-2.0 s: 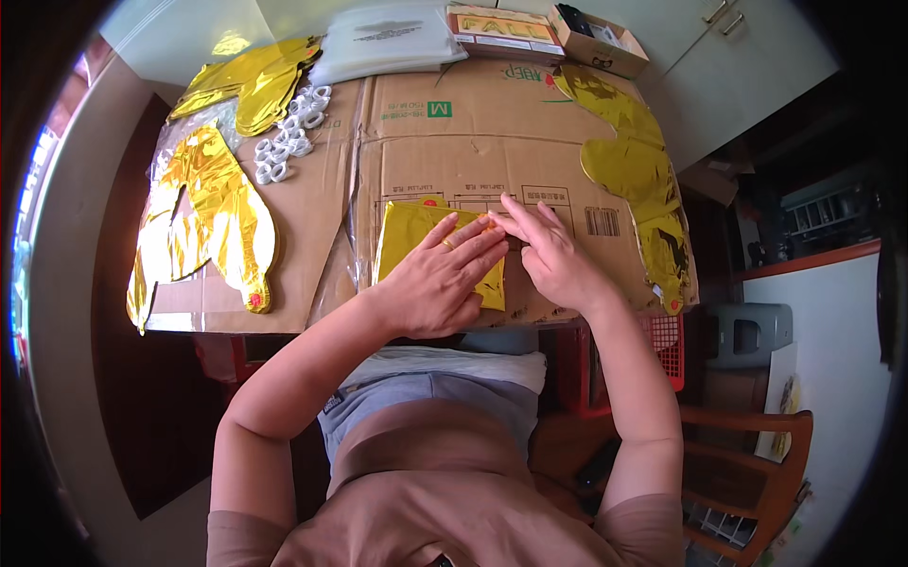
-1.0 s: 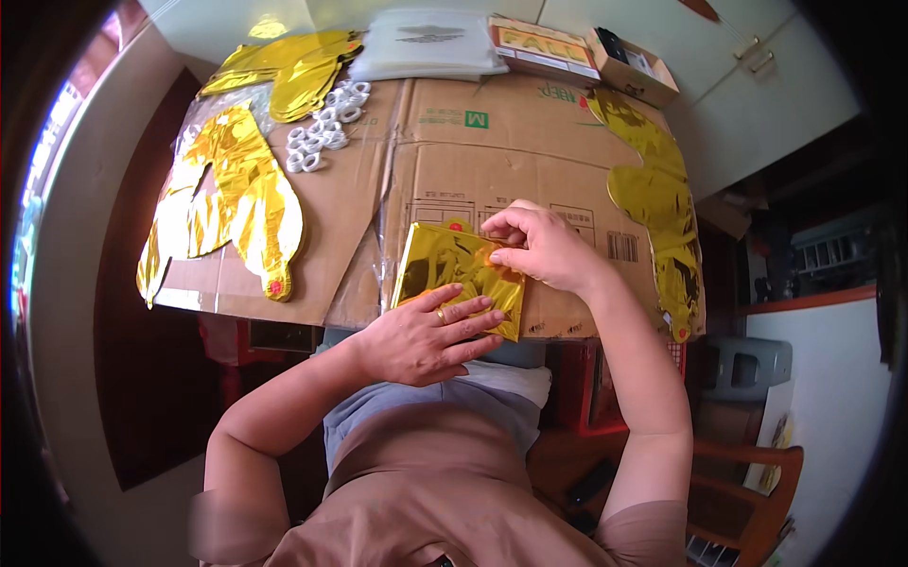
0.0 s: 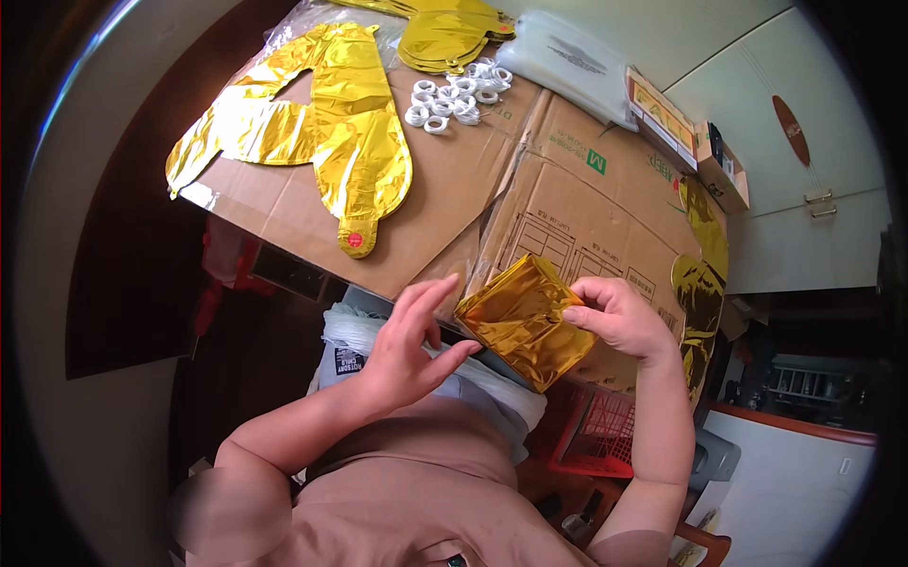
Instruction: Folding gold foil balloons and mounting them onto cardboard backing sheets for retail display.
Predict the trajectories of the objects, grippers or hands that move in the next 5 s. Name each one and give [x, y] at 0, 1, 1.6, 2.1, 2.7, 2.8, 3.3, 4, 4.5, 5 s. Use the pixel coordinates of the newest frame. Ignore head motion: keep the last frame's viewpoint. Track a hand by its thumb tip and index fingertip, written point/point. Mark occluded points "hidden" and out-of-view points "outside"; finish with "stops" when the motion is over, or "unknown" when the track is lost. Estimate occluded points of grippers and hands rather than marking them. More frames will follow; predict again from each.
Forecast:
folded gold foil balloon bundle: [528, 320] [530, 335] [534, 326] [537, 328] [529, 328] [528, 327] [525, 330] [518, 328] [516, 347] [513, 353]
left hand: [470, 343]/[458, 281] [481, 318]/[479, 312] [475, 331]/[477, 308] [475, 332]/[485, 295] [473, 331]/[482, 287] [472, 330]/[480, 288] [459, 333]/[468, 299] [455, 322]/[474, 342] [471, 339]/[483, 343] [461, 339]/[467, 347]
right hand: [564, 313]/[567, 317] [559, 327]/[560, 334] [561, 319]/[564, 328] [525, 260]/[526, 270] [550, 300]/[560, 318] [551, 298]/[563, 321] [551, 306]/[571, 322] [568, 385]/[566, 371] [515, 423]/[523, 412] [516, 433]/[517, 420]

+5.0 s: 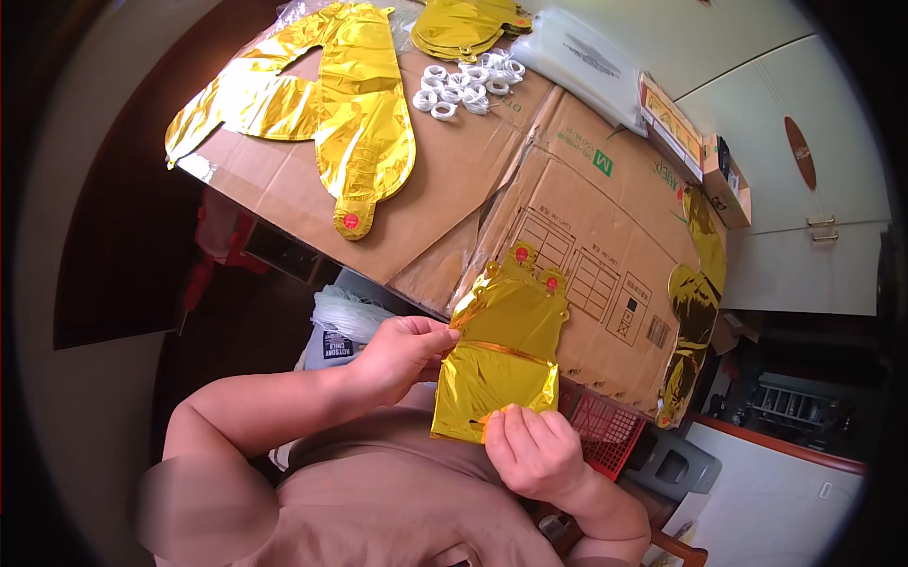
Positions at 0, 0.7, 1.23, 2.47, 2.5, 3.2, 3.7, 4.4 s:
folded gold foil balloon bundle: [505, 349] [507, 310] [507, 323] [505, 305] [505, 305] [502, 302] [493, 297] [510, 305]
left hand: [453, 331]/[458, 339] [459, 327]/[465, 339] [466, 342]/[471, 340] [465, 326]/[472, 346] [464, 326]/[471, 346] [458, 320]/[469, 341] [454, 321]/[457, 349] [491, 320]/[525, 274]
right hand: [502, 431]/[504, 417] [538, 351]/[551, 345] [553, 382]/[554, 371] [525, 271]/[535, 266] [525, 270]/[536, 264] [532, 272]/[531, 235] [491, 327]/[509, 270] [538, 333]/[558, 283]

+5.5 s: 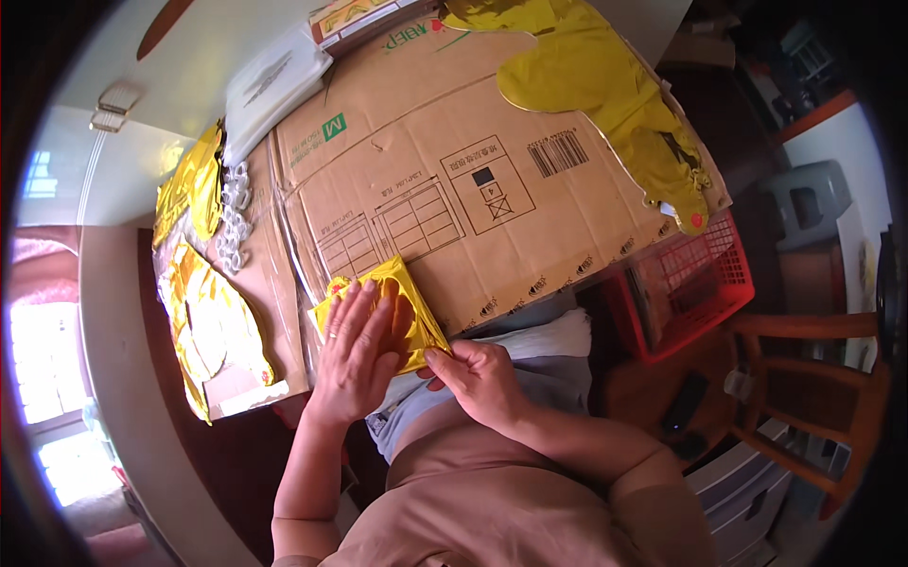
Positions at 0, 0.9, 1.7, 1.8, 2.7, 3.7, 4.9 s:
left hand: [390, 352]/[385, 298] [388, 359]/[371, 295] [392, 359]/[383, 296] [395, 357]/[384, 296] [412, 349]/[400, 292] [419, 343]/[415, 292] [375, 344]/[352, 298]
right hand: [427, 354]/[425, 364] [418, 369]/[419, 325] [424, 378]/[433, 370] [422, 379]/[431, 373] [425, 339]/[427, 289] [437, 325]/[429, 301] [415, 315]/[401, 259]

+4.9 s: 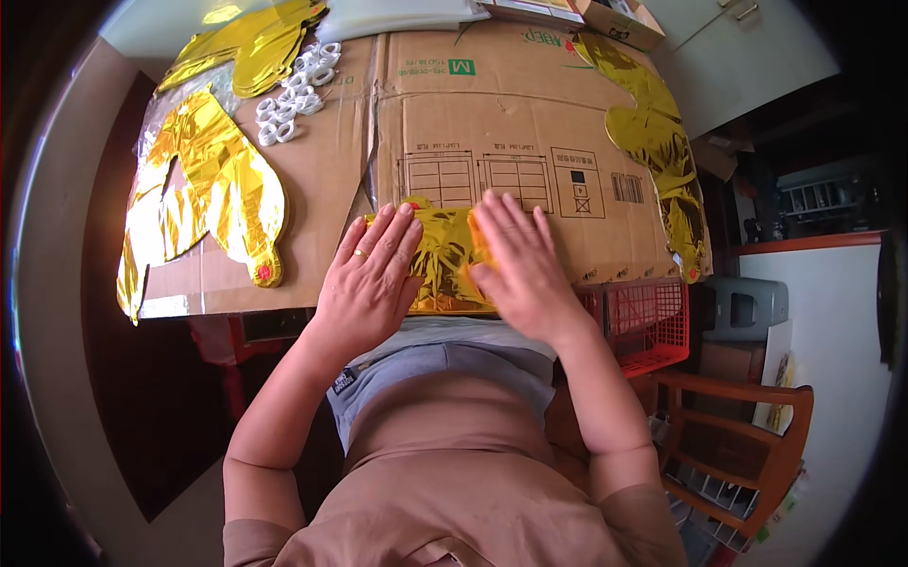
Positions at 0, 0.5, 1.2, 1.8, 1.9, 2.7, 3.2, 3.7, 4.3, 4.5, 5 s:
folded gold foil balloon bundle: [433, 261] [440, 258] [432, 267] [449, 265] [445, 265] [439, 265] [440, 264] [433, 269] [438, 307] [440, 304] [449, 277]
left hand: [411, 280]/[416, 222] [413, 276]/[418, 219] [374, 275]/[383, 238] [438, 276]/[428, 210] [434, 276]/[425, 210] [451, 324]/[468, 320] [439, 305]/[467, 308] [468, 319]/[483, 306] [432, 311]/[462, 297] [434, 306]/[463, 292] [473, 298]/[511, 295]
right hand: [476, 263]/[483, 207] [507, 287]/[489, 306] [504, 290]/[481, 295] [511, 289]/[495, 305] [514, 278]/[510, 286] [491, 259]/[469, 201] [483, 249]/[477, 214] [472, 248]/[481, 240] [496, 385]/[488, 364] [500, 373]/[493, 354] [534, 322]/[521, 301]

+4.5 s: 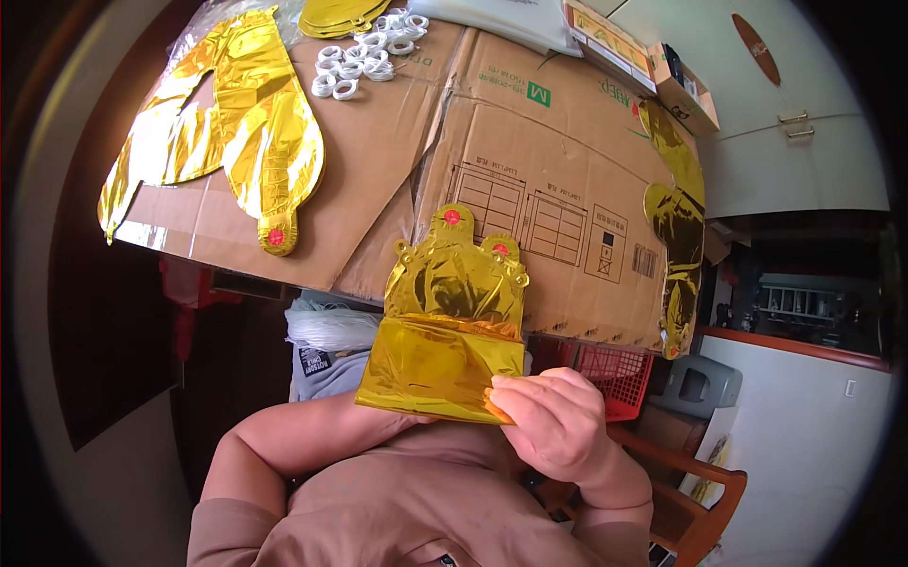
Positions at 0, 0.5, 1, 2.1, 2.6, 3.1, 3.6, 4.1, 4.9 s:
folded gold foil balloon bundle: [451, 323] [469, 301] [475, 292] [471, 301] [474, 291] [485, 262] stops
left hand: [437, 320]/[469, 315] [482, 326]/[516, 331] [394, 326]/[391, 258] [409, 327]/[428, 310] [410, 316]/[427, 296] [405, 284]/[408, 201] unknown
right hand: [500, 409]/[502, 391] [544, 369]/[544, 350] [524, 369]/[526, 361] [533, 331]/[537, 317] [531, 332]/[535, 320] [531, 320]/[543, 319] [530, 316]/[541, 319] [535, 316]/[542, 326] [536, 315]/[541, 329]

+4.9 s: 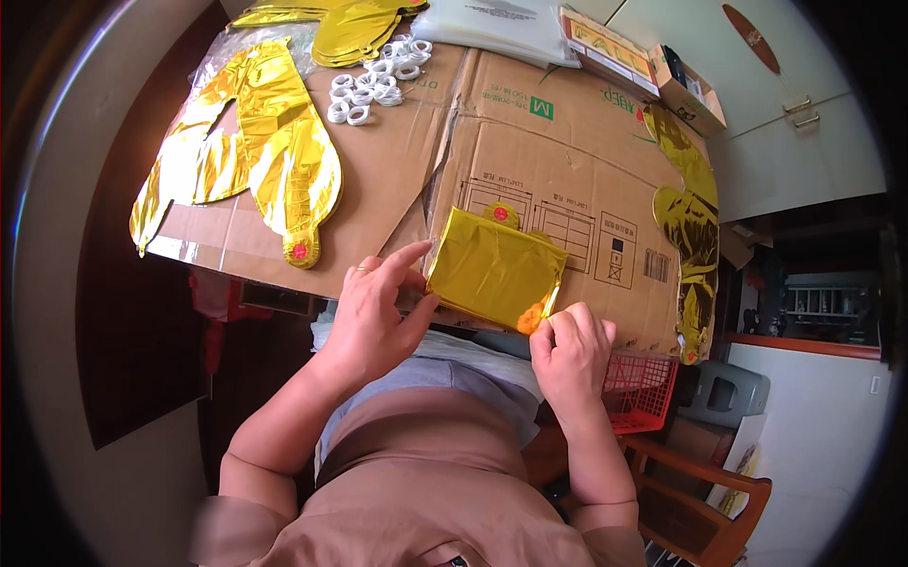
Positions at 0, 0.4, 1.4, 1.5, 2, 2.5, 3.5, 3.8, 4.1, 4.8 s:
left hand: [425, 302]/[429, 245] [426, 301]/[436, 247] [510, 334]/[542, 299] [504, 303]/[527, 265] [511, 310]/[515, 250] [510, 313]/[525, 256] [517, 338]/[523, 261] [504, 304]/[492, 235] [478, 297]/[461, 226] [512, 332]/[531, 273]
right hand: [549, 322]/[553, 335] [547, 322]/[554, 336] [543, 323]/[551, 331] [543, 322]/[550, 330] [546, 318]/[552, 328] [546, 293]/[571, 258] [512, 293]/[551, 242] [510, 295]/[551, 243] unknown

